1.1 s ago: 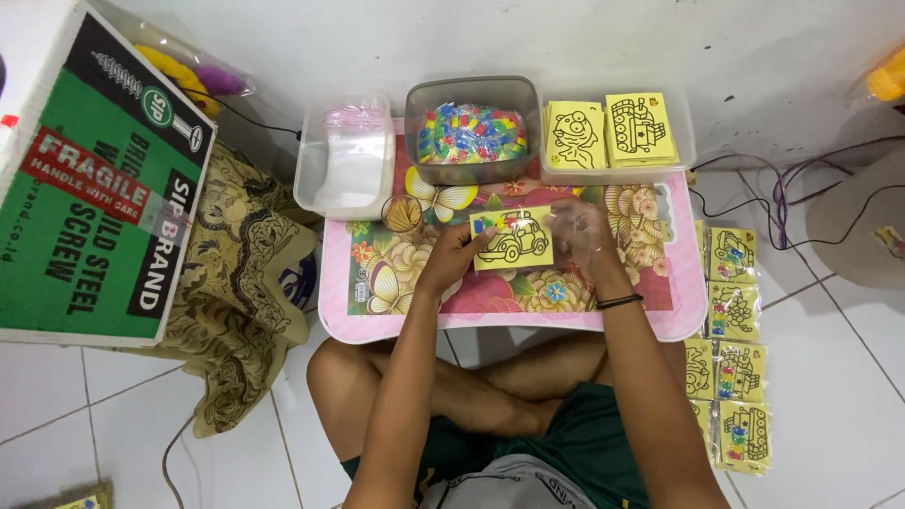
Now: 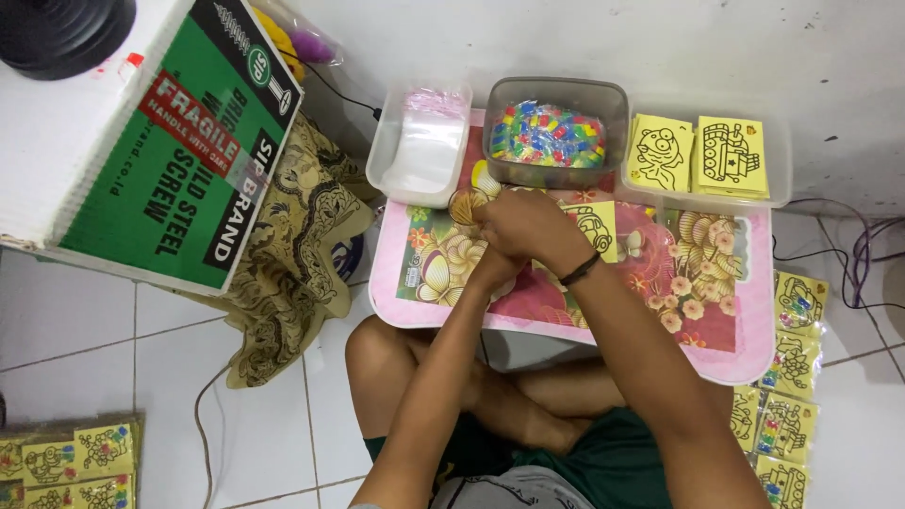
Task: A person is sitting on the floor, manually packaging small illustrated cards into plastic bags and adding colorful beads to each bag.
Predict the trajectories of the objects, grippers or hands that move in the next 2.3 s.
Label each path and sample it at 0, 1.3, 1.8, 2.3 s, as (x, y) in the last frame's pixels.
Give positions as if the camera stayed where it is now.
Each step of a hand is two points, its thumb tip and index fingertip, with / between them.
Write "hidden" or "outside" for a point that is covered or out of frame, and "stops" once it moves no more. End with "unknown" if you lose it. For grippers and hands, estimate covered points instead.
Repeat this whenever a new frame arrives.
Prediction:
right hand: (490, 235)/(489, 230) (490, 206)/(484, 206) (496, 193)/(495, 196) (489, 195)/(489, 195)

